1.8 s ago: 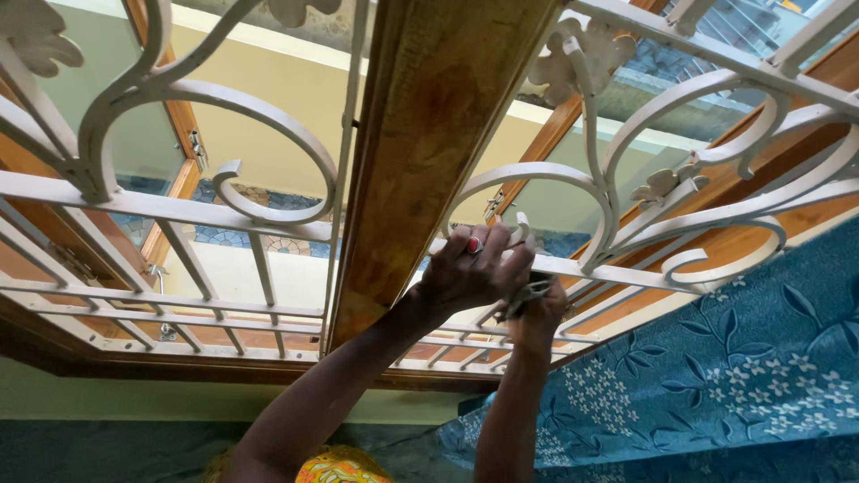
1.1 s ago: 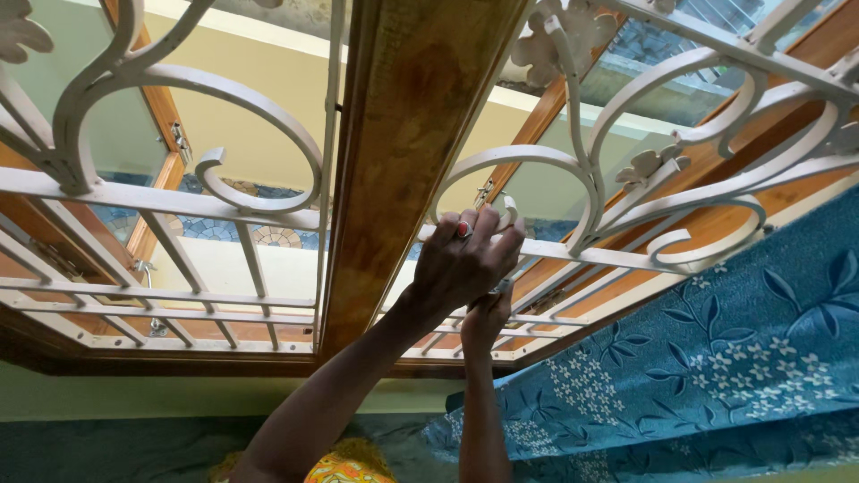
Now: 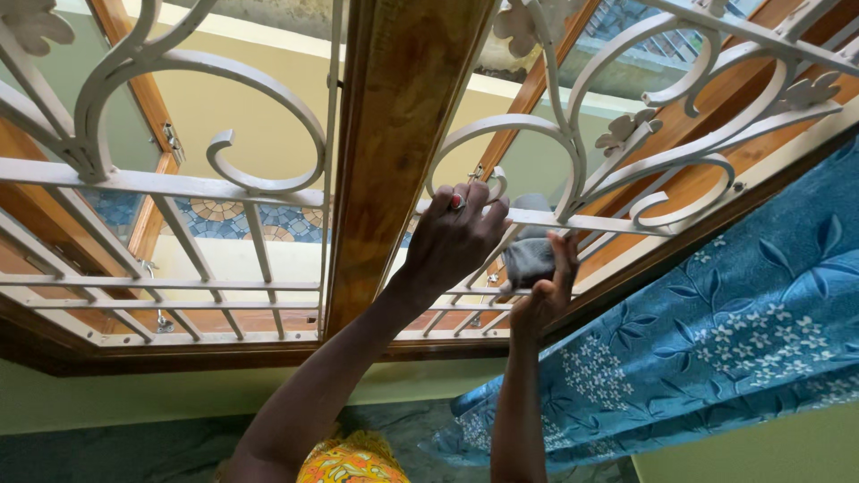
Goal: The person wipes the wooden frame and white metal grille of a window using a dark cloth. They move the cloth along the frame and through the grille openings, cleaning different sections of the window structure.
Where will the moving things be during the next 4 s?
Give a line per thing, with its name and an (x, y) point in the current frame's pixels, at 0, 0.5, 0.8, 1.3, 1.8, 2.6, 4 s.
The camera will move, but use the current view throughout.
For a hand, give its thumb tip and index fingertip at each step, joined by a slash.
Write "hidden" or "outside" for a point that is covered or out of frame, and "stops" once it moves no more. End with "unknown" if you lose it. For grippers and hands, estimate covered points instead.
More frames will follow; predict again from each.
dark grey cloth: (530, 255) (521, 261) (540, 226) (530, 258) (617, 317) (586, 255) (546, 296)
right hand: (547, 277)/(551, 248) (525, 264)/(534, 254) (560, 233)/(567, 226) (539, 251)/(544, 245) (626, 344)/(638, 333) (595, 242)/(608, 230) (540, 303)/(555, 288)

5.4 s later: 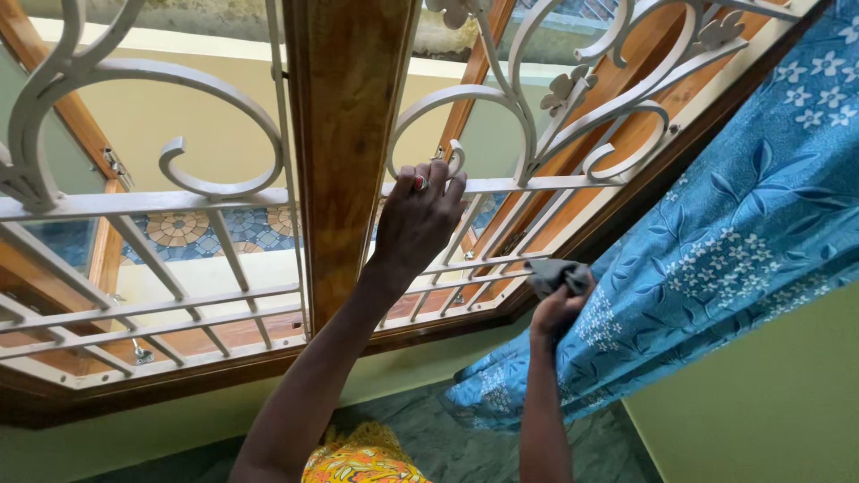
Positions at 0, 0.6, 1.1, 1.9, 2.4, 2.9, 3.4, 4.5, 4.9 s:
dark grey cloth: (557, 278) (537, 215) (489, 264) (582, 210) (567, 197) (613, 206) (560, 231) (548, 249) (537, 259)
right hand: (564, 278)/(574, 268) (545, 227)/(550, 213) (500, 256)/(514, 237) (578, 214)/(590, 211) (567, 198)/(571, 185) (605, 205)/(606, 194) (561, 245)/(560, 229) (549, 267)/(553, 249) (526, 273)/(534, 252)

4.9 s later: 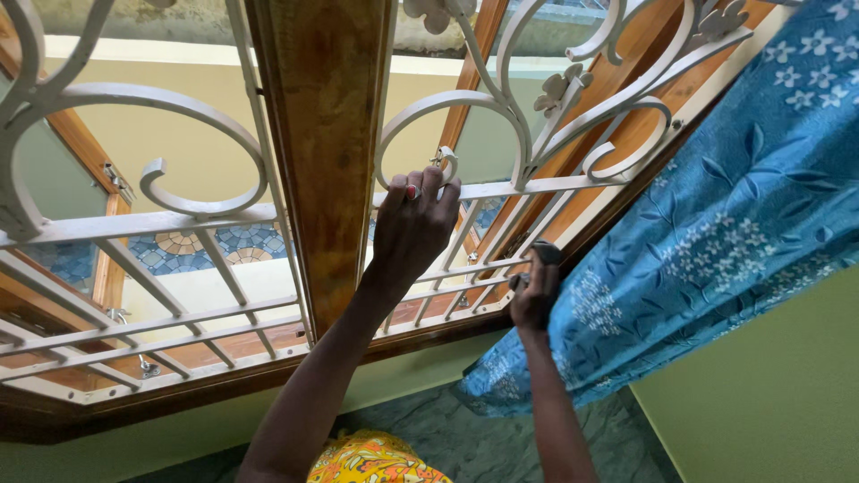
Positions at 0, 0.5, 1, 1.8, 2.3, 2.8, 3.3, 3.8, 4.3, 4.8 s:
dark grey cloth: (541, 259) (540, 254) (549, 253) (541, 271) (455, 280) (399, 308) (433, 294) (495, 304) (466, 295) (484, 279)
right hand: (530, 273)/(538, 252) (540, 267)/(541, 248) (544, 269)/(543, 249) (534, 270)/(553, 264) (426, 295)/(452, 280) (366, 324)/(375, 298) (449, 306)/(441, 295) (489, 303)/(501, 289) (478, 295)/(483, 284) (493, 283)/(492, 285)

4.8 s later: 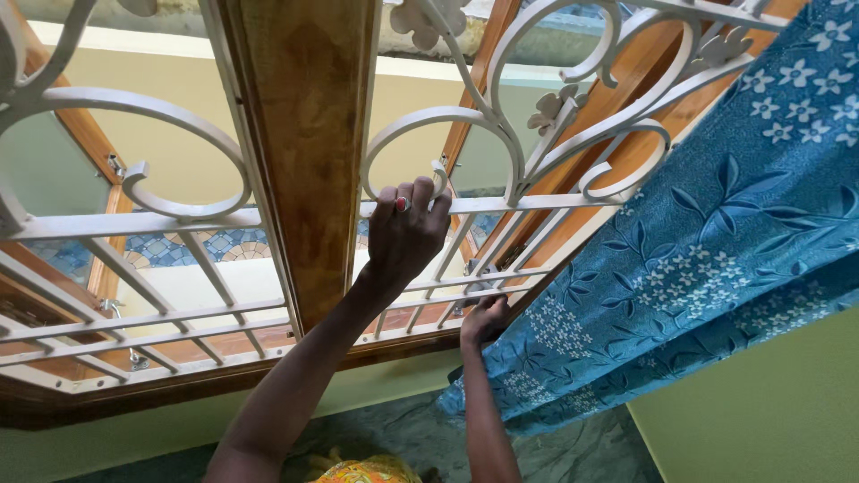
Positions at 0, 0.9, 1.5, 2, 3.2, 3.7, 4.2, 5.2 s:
dark grey cloth: (482, 288) (455, 335) (447, 305) (437, 329) (408, 345) (392, 311) (385, 345) (407, 351)
left hand: (440, 201)/(440, 195) (437, 200)/(435, 202) (441, 199)/(436, 207) (442, 202)/(438, 210) (449, 203)/(444, 206) (444, 197)/(438, 201) (441, 198)/(435, 201) (420, 199)/(419, 191)
right hand: (490, 293)/(490, 295) (465, 343)/(471, 337) (457, 290)/(460, 283) (441, 335)/(452, 331) (401, 339)/(416, 332) (381, 312)/(391, 305) (374, 356)/(377, 351) (437, 355)/(423, 338)

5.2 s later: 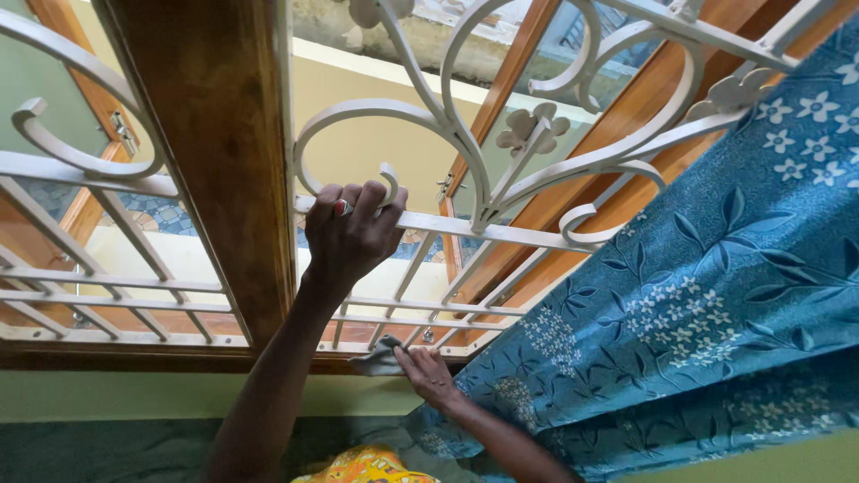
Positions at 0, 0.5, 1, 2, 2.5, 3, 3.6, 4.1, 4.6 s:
dark grey cloth: (380, 358) (412, 354) (429, 351) (496, 329) (469, 350) (536, 291) (547, 284) (508, 297) (357, 278)
right hand: (410, 368)/(399, 347) (435, 366)/(432, 341) (451, 356)/(435, 340) (500, 321)/(520, 324) (480, 336)/(503, 342) (539, 285)/(554, 292) (556, 279)/(572, 290) (490, 304)/(502, 296) (328, 305)/(332, 279)

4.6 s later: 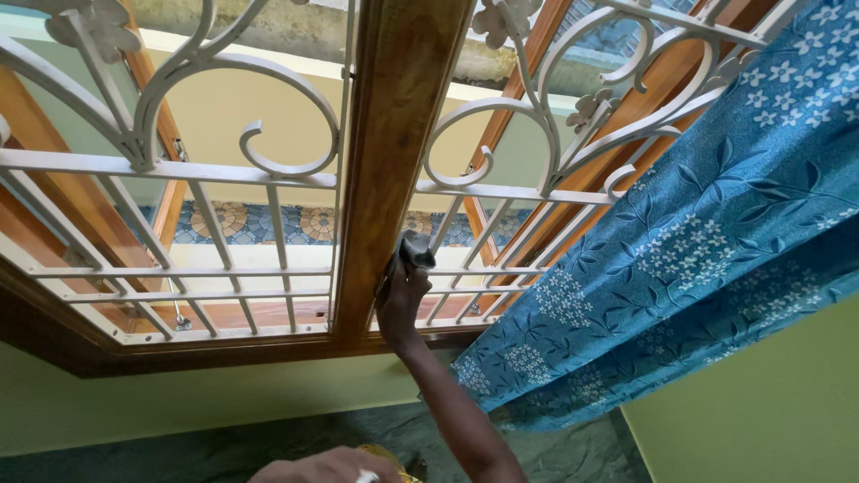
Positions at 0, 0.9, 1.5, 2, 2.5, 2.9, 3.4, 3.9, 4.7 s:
dark grey cloth: (412, 255) (534, 286) (452, 328) (443, 323) (407, 353) (434, 327) (442, 213) (438, 232) (505, 245)
right hand: (388, 280)/(393, 256) (526, 288)/(537, 275) (475, 314)/(463, 297) (461, 316)/(463, 303) (415, 352)/(429, 328) (470, 308)/(468, 303) (452, 214)/(460, 197) (445, 221)/(444, 215) (542, 246)/(540, 238)

